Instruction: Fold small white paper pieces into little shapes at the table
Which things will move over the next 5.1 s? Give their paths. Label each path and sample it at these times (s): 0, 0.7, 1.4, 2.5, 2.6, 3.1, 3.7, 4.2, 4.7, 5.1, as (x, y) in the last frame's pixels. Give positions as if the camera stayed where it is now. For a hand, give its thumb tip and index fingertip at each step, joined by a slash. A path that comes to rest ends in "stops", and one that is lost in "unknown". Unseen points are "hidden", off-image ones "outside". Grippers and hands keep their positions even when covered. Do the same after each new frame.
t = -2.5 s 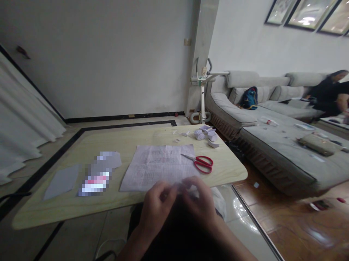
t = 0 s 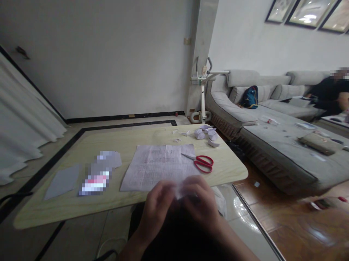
small white paper piece: (179, 191) (178, 192) (178, 193) (180, 191) (180, 191) (179, 190) (180, 190) (180, 189) (179, 194) (182, 200)
left hand: (173, 189)/(176, 188) (172, 188)/(175, 188) (172, 189)/(175, 189) (174, 186)/(176, 193) (176, 187)/(177, 194) (182, 193)/(178, 206) (182, 192)/(177, 205) (181, 191)/(178, 203) (182, 195)/(184, 203) (184, 198)/(185, 210)
right hand: (187, 196)/(181, 194) (187, 198)/(177, 192) (188, 199)/(175, 190) (182, 186)/(186, 194) (183, 185)/(186, 193) (182, 186)/(186, 193) (184, 185)/(184, 189) (184, 183)/(188, 190) (180, 189)/(183, 193) (181, 193)/(184, 198)

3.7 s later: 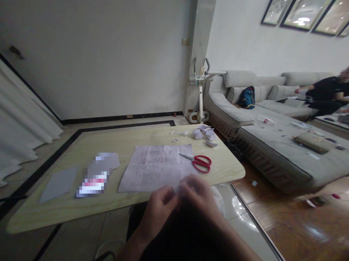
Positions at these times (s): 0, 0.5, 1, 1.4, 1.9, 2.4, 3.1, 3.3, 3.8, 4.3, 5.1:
small white paper piece: (178, 190) (179, 190) (178, 194) (180, 200) (184, 209) (181, 202) (176, 196) (178, 197) (174, 192) stops
left hand: (180, 192)/(175, 205) (179, 191)/(176, 203) (180, 194)/(182, 203) (182, 197)/(183, 210) (183, 202)/(184, 214) (177, 195)/(172, 211) (171, 188)/(169, 202) (175, 192)/(171, 205) (169, 187)/(167, 202) (176, 190)/(174, 200) (173, 187)/(173, 196)
right hand: (182, 185)/(183, 189) (182, 183)/(186, 190) (179, 189)/(181, 193) (179, 193)/(182, 198) (178, 198)/(182, 204) (180, 190)/(186, 201) (180, 189)/(186, 200) (181, 189)/(188, 199) (178, 190)/(183, 201) (178, 189)/(178, 199) (178, 188)/(181, 199)

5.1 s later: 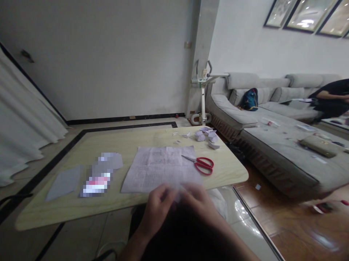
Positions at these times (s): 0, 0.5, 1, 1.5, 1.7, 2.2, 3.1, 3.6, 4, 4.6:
left hand: (176, 188)/(175, 198) (174, 186)/(174, 195) (176, 189)/(178, 187) (177, 190)/(178, 193) (175, 189)/(177, 194) (173, 189)/(174, 191) (173, 190)/(172, 184) (169, 188)/(171, 186) (166, 187)/(164, 202) (172, 194)/(169, 209)
right hand: (180, 190)/(184, 201) (182, 200)/(178, 187) (183, 192)/(183, 193) (184, 191)/(185, 187) (185, 191)/(186, 188) (186, 189)/(188, 193) (187, 192)/(186, 192) (189, 191)/(186, 193) (184, 197)/(177, 199) (180, 196)/(176, 199)

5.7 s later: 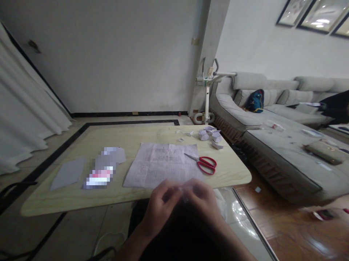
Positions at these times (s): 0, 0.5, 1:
left hand: (180, 190)/(182, 192) (175, 185)/(174, 190) (177, 186)/(176, 186)
right hand: (184, 190)/(182, 192) (178, 200)/(179, 189) (184, 193)/(184, 184)

